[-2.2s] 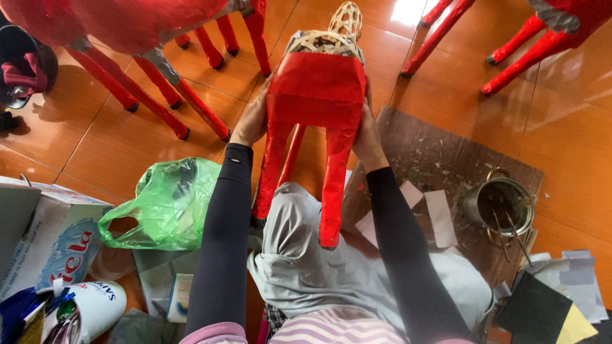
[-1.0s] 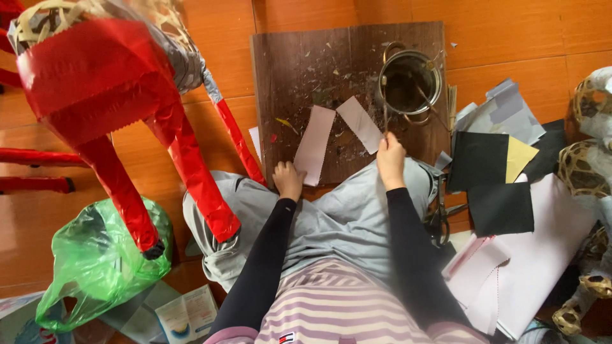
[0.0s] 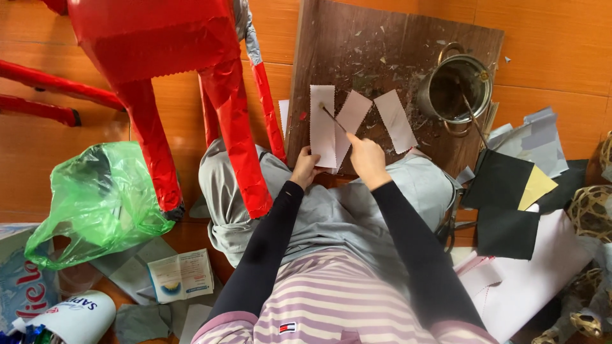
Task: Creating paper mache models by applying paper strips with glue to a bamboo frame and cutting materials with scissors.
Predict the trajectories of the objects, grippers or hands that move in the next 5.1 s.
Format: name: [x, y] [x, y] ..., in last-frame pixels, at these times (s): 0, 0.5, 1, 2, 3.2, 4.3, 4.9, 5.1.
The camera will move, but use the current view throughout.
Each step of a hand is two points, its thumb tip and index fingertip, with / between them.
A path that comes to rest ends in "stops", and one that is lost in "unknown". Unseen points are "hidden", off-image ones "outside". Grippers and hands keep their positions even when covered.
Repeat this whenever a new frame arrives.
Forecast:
red paper and bamboo horse model: [163, 33] [163, 33] [163, 33] [163, 33] [163, 33] outside outside outside
thin wooden glue brush: [336, 120] [333, 163] [348, 165] [435, 98] [449, 113] stops
red paper strip with pale back: [323, 124] [320, 125] [322, 121] [318, 125] outside outside outside outside
left hand: [320, 155]/[317, 145] [317, 157]/[323, 153] [318, 150]/[323, 149] [308, 163]/[310, 160] outside outside outside outside
right hand: [355, 144]/[347, 132] [354, 186]/[346, 174] [368, 195]/[361, 182] [418, 121]/[418, 117] outside outside outside outside

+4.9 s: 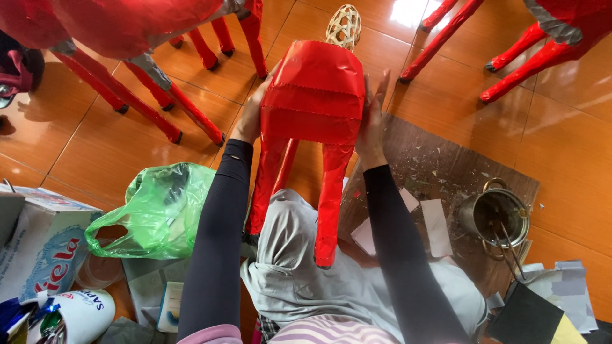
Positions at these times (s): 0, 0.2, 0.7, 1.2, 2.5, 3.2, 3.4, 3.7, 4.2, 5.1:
red paper and bamboo horse model: [314, 94] [311, 94] [305, 106] [294, 127] [318, 134] [306, 122] stops
thin wooden glue brush: [500, 247] [500, 247] [500, 247] [500, 247] [500, 247] [500, 247] [500, 247] [500, 247] [480, 234] [434, 225]
red paper strip with pale back: hidden hidden hidden hidden [392, 216] [392, 216] [392, 216] [392, 216] [392, 216] [362, 214]
left hand: [269, 77]/[285, 63] [268, 81]/[282, 67] [270, 89]/[278, 74] [280, 207]/[269, 167] [292, 165]/[295, 164] [356, 229]/[354, 225] [367, 235]/[357, 221] [362, 239]/[357, 229] [361, 230]/[362, 221] [347, 225]/[345, 218]
right hand: [382, 97]/[386, 75] [372, 95]/[364, 70] [374, 97]/[350, 81] [341, 220]/[326, 185] [324, 187]/[321, 178] [352, 239]/[356, 227] [391, 256]/[393, 241] [465, 262]/[462, 248] [473, 254]/[477, 259] [437, 254]/[431, 244]

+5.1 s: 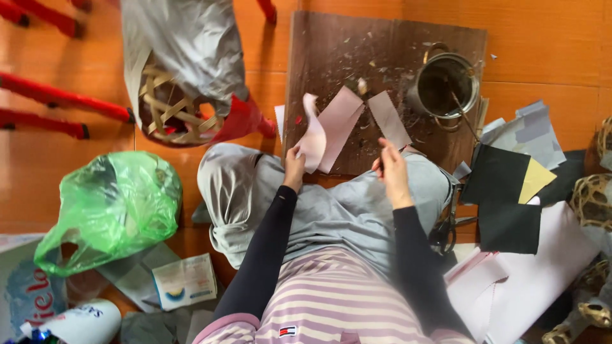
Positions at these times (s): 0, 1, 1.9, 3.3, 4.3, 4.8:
thin wooden glue brush: [373, 119] [324, 163] [310, 110] [437, 108] stops
red paper strip with pale back: [312, 134] [311, 126] [308, 125] [219, 141] [207, 108] [204, 111]
left hand: [302, 150]/[299, 144] [309, 154]/[313, 151] [304, 150]/[310, 151] [154, 160]/[149, 159] [126, 78]/[138, 82] [128, 79]/[138, 81]
right hand: [386, 148]/[380, 139] [344, 184]/[337, 176] [325, 132]/[318, 120] [278, 126]/[269, 121] [245, 78]/[245, 84] [245, 69]/[241, 59]

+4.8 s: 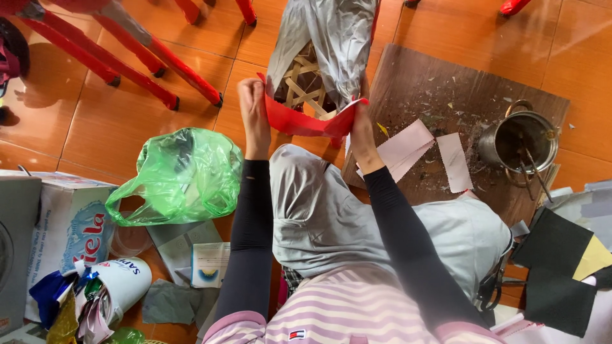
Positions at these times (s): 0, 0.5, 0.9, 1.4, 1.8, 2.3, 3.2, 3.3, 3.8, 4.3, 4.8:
thin wooden glue brush: [525, 174] [525, 174] [525, 174] [525, 174] [525, 174] [525, 174] [488, 158] [468, 159] [395, 144] [387, 204] [397, 161]
red paper strip with pale back: hidden hidden hidden hidden hidden [393, 158] [384, 150] [383, 150] [378, 156] [376, 153] [370, 154]
left hand: [259, 82]/[265, 86] [256, 113]/[259, 76] [247, 102]/[259, 74] [245, 102]/[262, 69] [242, 145]/[257, 130] [365, 174]/[358, 162] [363, 173]/[358, 167] [361, 173]/[355, 167] [365, 182]/[362, 170] [363, 178]/[369, 171] [361, 178]/[366, 175]
right hand: [365, 97]/[356, 86] [344, 126]/[357, 87] [344, 125]/[362, 86] [321, 124]/[349, 80] [373, 135]/[364, 119] [460, 175]/[466, 171] [469, 182]/[456, 178] [463, 180]/[448, 177] [407, 174]/[402, 156] [397, 231]/[394, 219] [403, 200]/[401, 180]

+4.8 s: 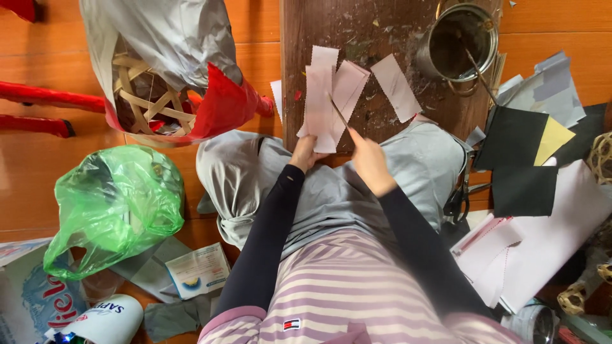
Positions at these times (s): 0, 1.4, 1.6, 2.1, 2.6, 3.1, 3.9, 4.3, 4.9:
thin wooden glue brush: [338, 113] [463, 90] stops
red paper strip with pale back: [318, 107] [327, 131] [276, 146] [185, 101] [186, 81] [199, 78] [206, 75] [177, 84] [185, 112]
left hand: [317, 136]/[322, 130] [303, 156]/[302, 149] [223, 182]/[218, 173] [81, 110]/[107, 125] [85, 75]/[113, 93] [128, 61]/[145, 71] [132, 81]/[135, 43] [102, 104]/[103, 60] [97, 122]/[103, 97]
right hand: [360, 149]/[352, 128] [339, 118]/[334, 107] [326, 120]/[321, 115] [265, 83]/[278, 101] [259, 74]/[270, 97] [237, 60]/[240, 73] [262, 46]/[246, 40] [215, 102]/[223, 36] [298, 77]/[299, 44]

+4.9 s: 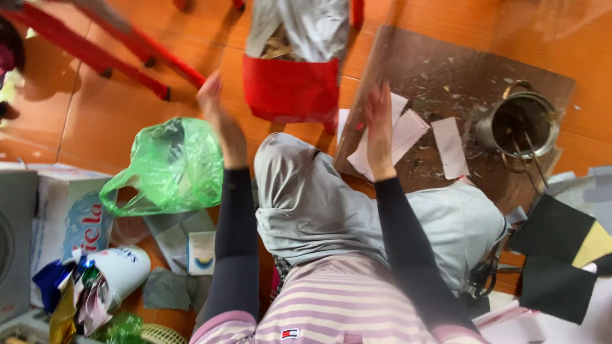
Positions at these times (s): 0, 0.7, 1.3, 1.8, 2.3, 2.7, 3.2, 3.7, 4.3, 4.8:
thin wooden glue brush: [522, 161] [546, 167] [502, 148] [409, 147] [393, 193] [403, 199] [405, 129] [489, 148] [518, 172] [518, 172]
red paper strip with pale back: [392, 113] [392, 113] [395, 150] [389, 151] [383, 143] [384, 142] [388, 143] [388, 139] [358, 130] [297, 32]
left hand: [209, 91]/[218, 74] [366, 170]/[358, 160] [374, 177]/[377, 163] [370, 171]/[375, 159] [366, 169]/[373, 167] [368, 167]/[371, 163] [360, 176]/[364, 159] [367, 163]/[367, 161] [303, 127]/[298, 128] [221, 39]/outside
right hand: [380, 108]/[387, 83] [501, 172]/[504, 168] [477, 171]/[469, 166] [415, 173]/[411, 160] [399, 220]/[399, 210] [410, 225]/[407, 216] [403, 158]/[401, 142] [516, 173]/[495, 163] [409, 123]/[406, 118] [386, 30]/[376, 48]

